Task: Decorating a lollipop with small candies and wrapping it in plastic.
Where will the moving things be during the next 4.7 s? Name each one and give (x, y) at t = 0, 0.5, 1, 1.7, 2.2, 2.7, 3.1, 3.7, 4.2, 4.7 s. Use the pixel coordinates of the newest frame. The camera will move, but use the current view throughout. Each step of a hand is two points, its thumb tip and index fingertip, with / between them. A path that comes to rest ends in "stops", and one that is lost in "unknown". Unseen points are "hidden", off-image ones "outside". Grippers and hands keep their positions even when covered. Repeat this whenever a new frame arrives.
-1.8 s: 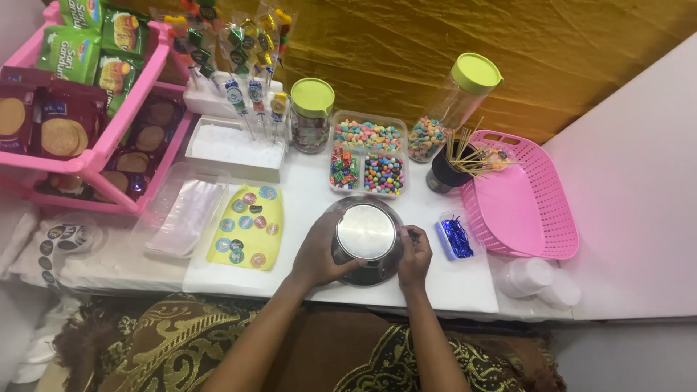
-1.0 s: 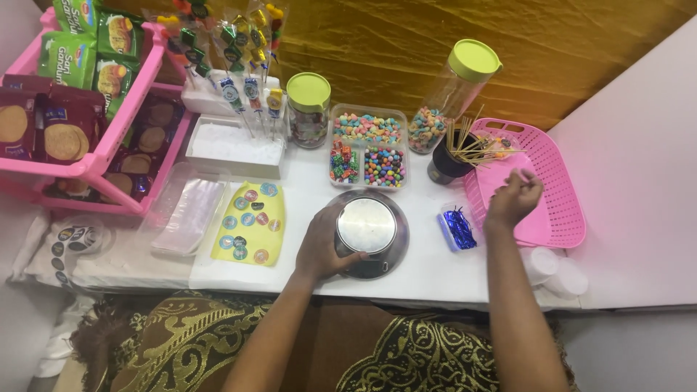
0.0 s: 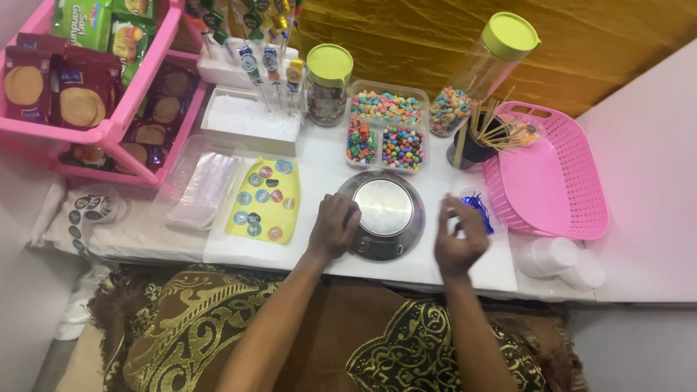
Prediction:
wooden skewer: (453, 183) (347, 201) (357, 199) (361, 197) (361, 199) (368, 203) stops
green cube candy: hidden hidden hidden hidden (376, 134) (396, 170) (389, 173) (387, 172) (386, 172) (382, 177)
left hand: (360, 212)/(357, 212) (358, 208)/(353, 228) (360, 205)/(354, 224) (363, 208)/(354, 228) stops
right hand: (446, 203)/(448, 198) (353, 244)/(352, 238) (342, 251)/(350, 237) (363, 146)/(366, 134) (370, 130)/(380, 130) (398, 171)/(401, 163) (391, 173)/(391, 166) (391, 171)/(391, 166) (389, 171)/(390, 167) (382, 175)/(385, 170)

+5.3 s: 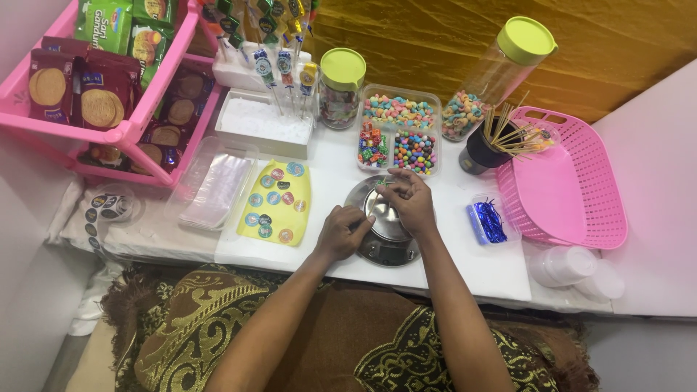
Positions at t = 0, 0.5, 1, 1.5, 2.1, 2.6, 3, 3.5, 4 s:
wooden skewer: (372, 211) (369, 211) (368, 210) (367, 210) (366, 210) (363, 214) (362, 217) stops
green cube candy: (382, 188) (377, 191) (375, 190) (374, 190) (372, 191) (367, 198) (364, 203) stops
left hand: (372, 216)/(363, 231) (372, 215)/(363, 230) (372, 213)/(364, 229) (372, 213)/(364, 228) (372, 212)/(364, 228) (367, 211)/(368, 218) stops
right hand: (378, 188)/(389, 171) (374, 194)/(383, 173) (373, 196)/(382, 174) (371, 197)/(381, 175) (371, 199)/(380, 176) (367, 206)/(372, 180) (367, 204)/(372, 175) (373, 194)/(372, 174) (367, 142)/(371, 135)

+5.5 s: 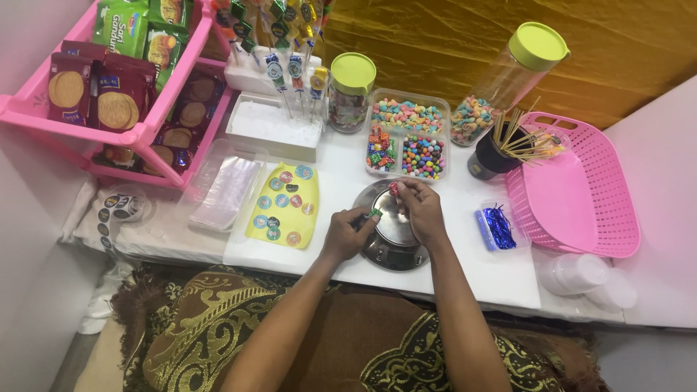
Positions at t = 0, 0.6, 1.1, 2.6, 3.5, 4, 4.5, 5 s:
red cube candy: (394, 189) (390, 192) (386, 193) (379, 197) stops
right hand: (401, 184)/(396, 180) (395, 187)/(393, 184) (390, 189)/(387, 184) (376, 198)/(378, 189) (377, 206)/(378, 192) (381, 198)/(383, 185) stops

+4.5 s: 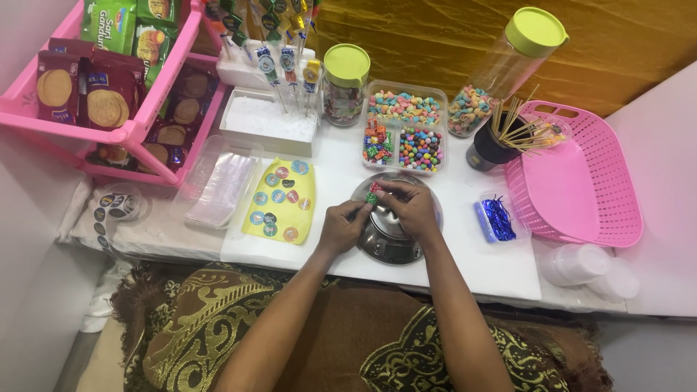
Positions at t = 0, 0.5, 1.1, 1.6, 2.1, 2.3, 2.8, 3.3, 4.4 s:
wooden skewer: (362, 218) (361, 219) (360, 221) (359, 225) (353, 225) (351, 216) stops
green cube candy: (371, 199) (371, 200) (367, 202) (364, 206) stops
red cube candy: (376, 188) (374, 189) (371, 194) (367, 198) stops
right hand: (376, 194)/(377, 181) (376, 195)/(377, 180) (372, 200)/(372, 186) (369, 202)/(366, 193) (382, 178)/(377, 171) (389, 148)/(385, 142) (385, 140)/(390, 141) (383, 137)/(383, 132) (419, 148)/(411, 141)

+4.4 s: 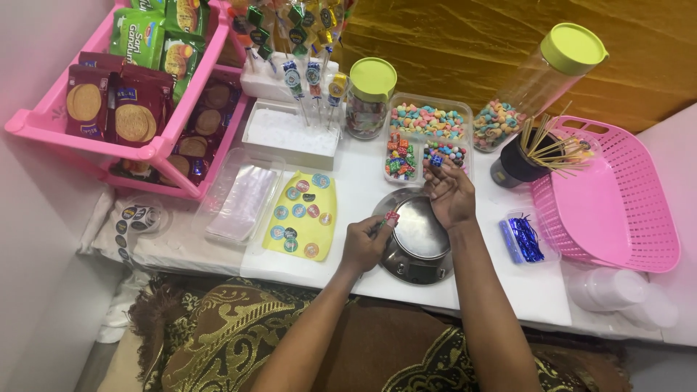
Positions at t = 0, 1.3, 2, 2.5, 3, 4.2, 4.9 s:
wooden skewer: (374, 232) (379, 231) (376, 235) (376, 234) (378, 232) (382, 221) (380, 222)
green cube candy: (384, 224) (387, 222) (383, 221) (383, 221) (383, 217) (391, 207) (388, 208)
red cube candy: (392, 217) (395, 215) (390, 213) (388, 213) (388, 208) (396, 198) (393, 199)
blue cube candy: (437, 161) (402, 201) (394, 204) (392, 203) (393, 199) (401, 189) (398, 189)
right hand: (447, 163)/(439, 156) (406, 201)/(404, 193) (395, 203)/(397, 197) (394, 219)/(397, 198) (384, 227)/(395, 193) (385, 213)/(400, 181) (384, 215)/(397, 181)

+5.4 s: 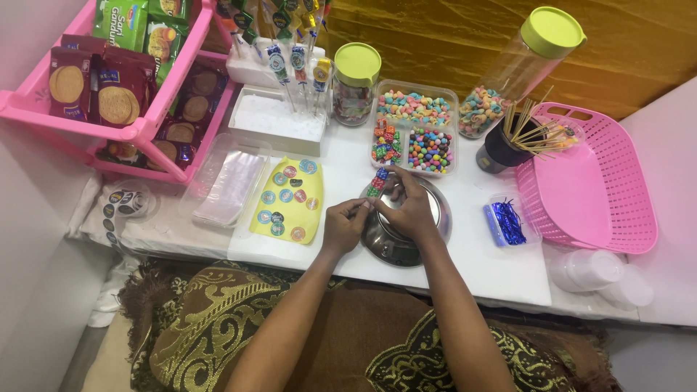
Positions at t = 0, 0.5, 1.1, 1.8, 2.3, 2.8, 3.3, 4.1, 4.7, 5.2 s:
wooden skewer: (365, 207) (363, 208) (364, 207) (368, 206) (372, 208) (379, 204) (422, 222) (427, 218) (422, 211) (407, 207)
green cube candy: (374, 193) (371, 193) (372, 192) (375, 192) (380, 197) (381, 197) (416, 220) (415, 217) (415, 215) (407, 214)
red cube candy: (378, 184) (376, 184) (377, 183) (381, 185) (386, 188) (386, 186) (407, 217) (405, 217) (405, 218) (405, 224)
blue cube candy: (382, 174) (380, 176) (381, 174) (385, 176) (392, 179) (389, 175) (395, 214) (395, 216) (396, 221) (404, 233)
left hand: (367, 205)/(373, 205) (367, 205)/(374, 203) (367, 203)/(373, 203) (369, 205)/(374, 205) (373, 209)/(377, 209) (375, 212)/(377, 211) (385, 217)/(384, 202) (395, 223)/(394, 210) (394, 224)/(391, 218) (400, 236)/(401, 215)
right hand: (370, 200)/(386, 167) (369, 200)/(382, 169) (368, 201)/(383, 167) (373, 197)/(394, 162) (378, 185)/(389, 171) (385, 182)/(391, 171) (404, 225)/(399, 192) (415, 226)/(414, 205) (407, 233)/(418, 202) (400, 243)/(414, 196)

